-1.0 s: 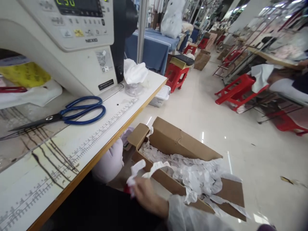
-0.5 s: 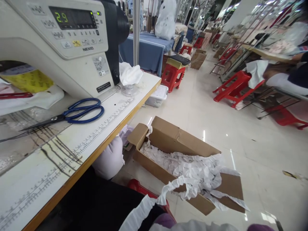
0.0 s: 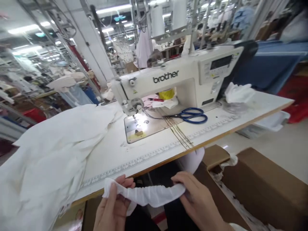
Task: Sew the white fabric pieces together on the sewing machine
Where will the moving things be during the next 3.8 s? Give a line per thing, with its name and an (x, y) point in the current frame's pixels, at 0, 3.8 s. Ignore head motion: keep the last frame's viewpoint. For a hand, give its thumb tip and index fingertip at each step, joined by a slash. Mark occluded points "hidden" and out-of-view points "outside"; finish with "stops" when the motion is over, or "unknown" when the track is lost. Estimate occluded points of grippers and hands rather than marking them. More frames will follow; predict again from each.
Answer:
large white fabric panel: (55, 154) (8, 163)
left hand: (118, 180)/(124, 177) (27, 187)/(42, 183)
right hand: (183, 187)/(173, 182) (79, 178)/(83, 156)

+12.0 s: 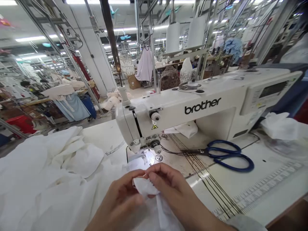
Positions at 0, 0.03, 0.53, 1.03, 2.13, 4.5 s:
white ruffled fabric strip: (156, 199) (155, 198) (151, 203) (174, 205) (142, 189) (139, 177)
large white fabric panel: (142, 219) (142, 220) (127, 226) outside (138, 215) (132, 188)
left hand: (142, 188)/(145, 174) (144, 189)/(145, 174) (129, 169)/(127, 186) (128, 166)/(129, 172) (134, 178)/(135, 173) (137, 162)/(134, 167)
right hand: (148, 171)/(146, 177) (147, 171)/(145, 176) (173, 230)/(163, 198) (236, 180)/(221, 171) (150, 191)/(144, 192) unknown

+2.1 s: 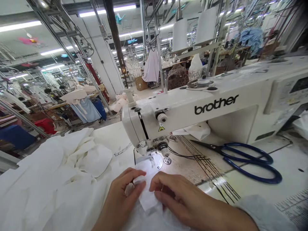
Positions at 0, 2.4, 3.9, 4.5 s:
white ruffled fabric strip: (150, 194) (147, 180) (151, 174) (154, 179)
large white fabric panel: (147, 221) (140, 192) (139, 186) (149, 194)
left hand: (142, 181)/(143, 177) (145, 165)/(142, 170) (141, 158)/(143, 165) (150, 171)/(155, 168)

